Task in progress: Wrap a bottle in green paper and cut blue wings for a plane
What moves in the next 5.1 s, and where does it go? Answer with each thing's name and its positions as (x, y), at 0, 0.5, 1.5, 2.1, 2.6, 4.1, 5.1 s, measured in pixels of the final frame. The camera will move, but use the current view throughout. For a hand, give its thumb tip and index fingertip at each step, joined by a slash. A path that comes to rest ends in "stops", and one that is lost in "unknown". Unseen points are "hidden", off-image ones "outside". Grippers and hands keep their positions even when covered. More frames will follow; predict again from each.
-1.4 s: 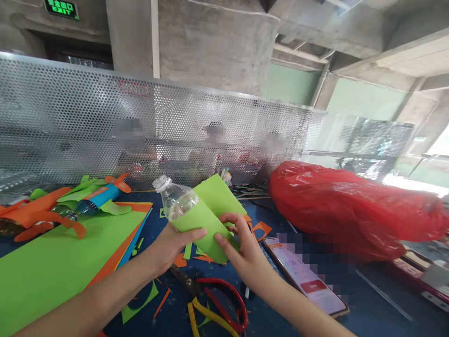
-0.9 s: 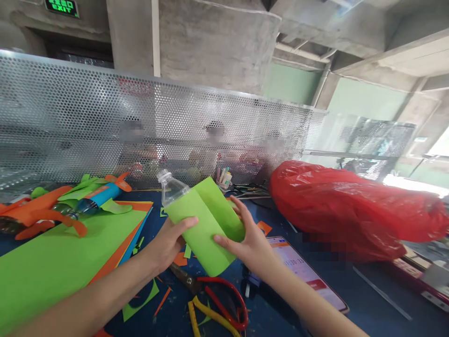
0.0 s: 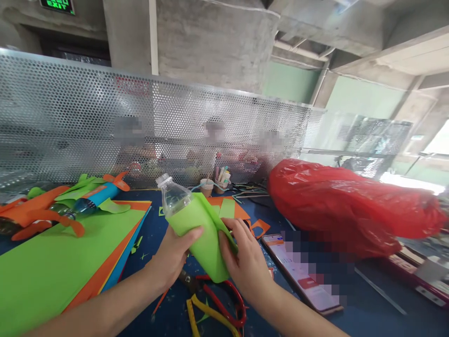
clear plastic bottle: (193, 227) (192, 234) (190, 235) (187, 227) (185, 224) (175, 211) (177, 213)
green paper sheet: (201, 235) (197, 245) (195, 243) (189, 235) (186, 227) (179, 216) (180, 217)
left hand: (206, 225)/(201, 208) (205, 223)/(191, 207) (202, 217)/(187, 208) (193, 202)/(188, 203) (185, 195)/(192, 208) (174, 188)/(172, 187) (176, 187)/(182, 193)
right hand: (222, 232)/(215, 225) (218, 250)/(203, 236) (211, 240)/(211, 243) (205, 244)/(191, 236) (199, 260)/(202, 214) (205, 239)/(203, 235) (201, 251)/(198, 225)

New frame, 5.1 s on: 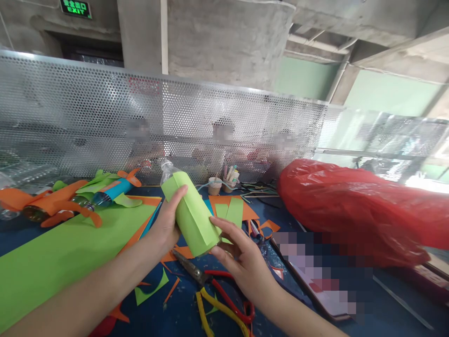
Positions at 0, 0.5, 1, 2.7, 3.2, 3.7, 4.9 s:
clear plastic bottle: (189, 210) (193, 214) (195, 218) (189, 241) (155, 295) (151, 298) (151, 305)
green paper sheet: (191, 213) (194, 218) (197, 221) (194, 241) (168, 289) (159, 295) (159, 303)
left hand: (188, 184)/(193, 190) (190, 187)/(198, 195) (185, 183)/(201, 198) (162, 215)/(150, 186) unknown
right hand: (212, 247)/(209, 221) (208, 253)/(210, 226) (205, 263)/(202, 225) (219, 252)/(212, 226) (206, 298)/(188, 249) (186, 285)/(183, 249) (187, 282)/(183, 270)

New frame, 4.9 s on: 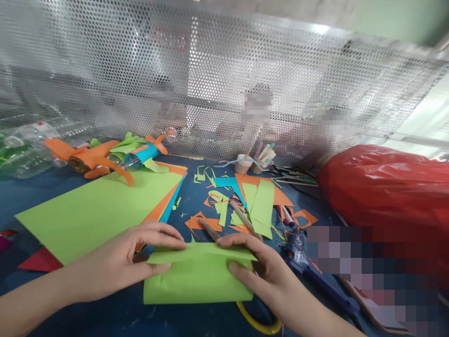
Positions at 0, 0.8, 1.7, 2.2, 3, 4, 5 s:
clear plastic bottle: (189, 271) (190, 273) (191, 258) (204, 248) (210, 256) (211, 257) (207, 248)
green paper sheet: (198, 272) (198, 274) (197, 258) (210, 247) (216, 256) (217, 257) (214, 247)
yellow-handled scissors: (251, 311) (251, 311) (244, 291) (238, 252) (231, 208) stops
red-handled scissors: hidden hidden (259, 279) (251, 247) (242, 208) stops
blue hot glue gun: (306, 264) (306, 264) (306, 264) (306, 264) (306, 264) (306, 264) (321, 265)
left hand: (171, 262)/(187, 247) (162, 270)/(188, 263) (164, 256)/(185, 239) (186, 241)/(200, 228) (190, 255)/(206, 240) (187, 250)/(209, 245) (192, 241)/(202, 219)
right hand: (228, 261)/(222, 246) (231, 274)/(216, 268) (264, 287)/(239, 261) unknown

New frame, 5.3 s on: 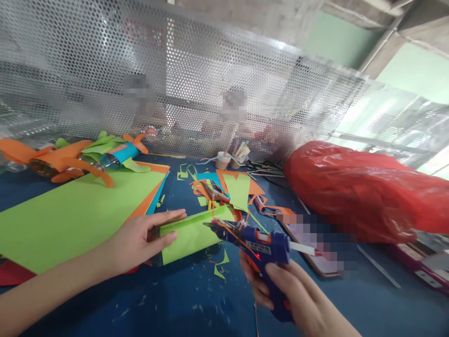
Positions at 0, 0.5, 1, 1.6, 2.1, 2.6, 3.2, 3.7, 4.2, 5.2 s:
clear plastic bottle: (191, 235) (191, 242) (189, 242) (192, 242) (192, 241) (189, 245) (186, 243) (191, 239) stops
green paper sheet: (196, 233) (194, 240) (194, 241) (198, 240) (198, 239) (193, 244) (192, 240) (196, 236) stops
blue hot glue gun: (263, 251) (245, 257) (245, 250) (278, 230) (280, 232) (231, 251) (211, 251) (251, 243) (269, 240) (263, 254)
left hand: (178, 232)/(186, 212) (179, 245)/(191, 224) (178, 246)/(191, 224) (178, 246)/(190, 223) (178, 246)/(190, 224) (178, 246)/(191, 226) (172, 246)/(190, 231) (176, 242)/(189, 222) (175, 240)/(188, 220) (175, 239)/(189, 222)
right hand: (264, 260)/(243, 272) (232, 264)/(252, 300) (234, 259)/(257, 290) (268, 259)/(268, 264) (271, 263)/(263, 260) (219, 263)/(240, 296) (196, 270)/(222, 299) unknown

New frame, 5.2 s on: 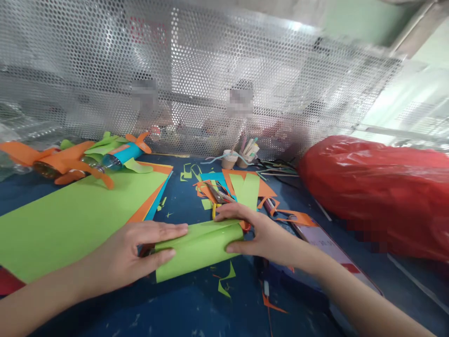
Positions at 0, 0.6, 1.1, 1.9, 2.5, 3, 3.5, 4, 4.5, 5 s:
clear plastic bottle: (194, 251) (194, 249) (196, 248) (195, 247) (192, 238) (193, 238) (190, 240) (189, 229) (187, 239) (187, 244)
green paper sheet: (199, 249) (199, 247) (201, 247) (197, 246) (197, 237) (198, 237) (194, 239) (196, 228) (192, 237) (193, 242)
blue hot glue gun: (277, 276) (277, 276) (277, 276) (277, 276) (277, 276) (277, 276) (277, 276) (277, 276) (278, 264) (269, 259)
left hand: (172, 251)/(189, 230) (169, 253)/(189, 241) (166, 253)/(188, 244) (159, 256)/(178, 250) (159, 240)/(167, 234) (161, 232)/(165, 227) (158, 234)/(183, 229) (162, 244)/(171, 215) (163, 249)/(177, 211) (167, 262)/(191, 232)
right hand: (227, 249)/(216, 215) (228, 252)/(217, 232) (232, 251)/(219, 237) (217, 259)/(199, 245) (242, 235)/(228, 230) (236, 222)/(226, 204) (214, 250)/(198, 230) (261, 235)/(264, 221) (293, 285)/(282, 265) unknown

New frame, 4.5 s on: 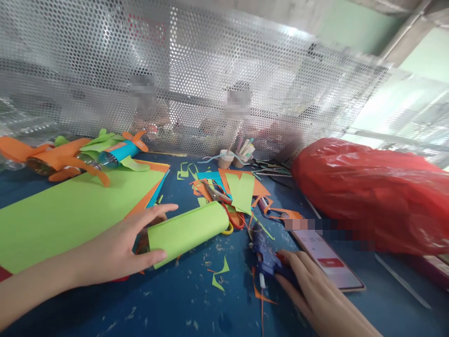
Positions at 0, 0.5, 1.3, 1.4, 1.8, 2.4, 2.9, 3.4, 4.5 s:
clear plastic bottle: (183, 235) (183, 239) (178, 246) (178, 246) (178, 246) (183, 243) (183, 242) (179, 245) (173, 249)
green paper sheet: (188, 233) (189, 237) (183, 244) (183, 244) (183, 244) (188, 241) (189, 240) (184, 243) (178, 248)
blue hot glue gun: (269, 257) (260, 252) (238, 239) (239, 238) (232, 242) (257, 226) (264, 221) (239, 236) (184, 254)
left hand: (160, 244)/(174, 208) (163, 256)/(187, 228) (165, 262)/(187, 226) (166, 262)/(187, 225) (165, 263)/(186, 225) (164, 261)/(185, 224) (164, 262)/(186, 225) (164, 261)/(181, 218) (162, 262)/(176, 210)

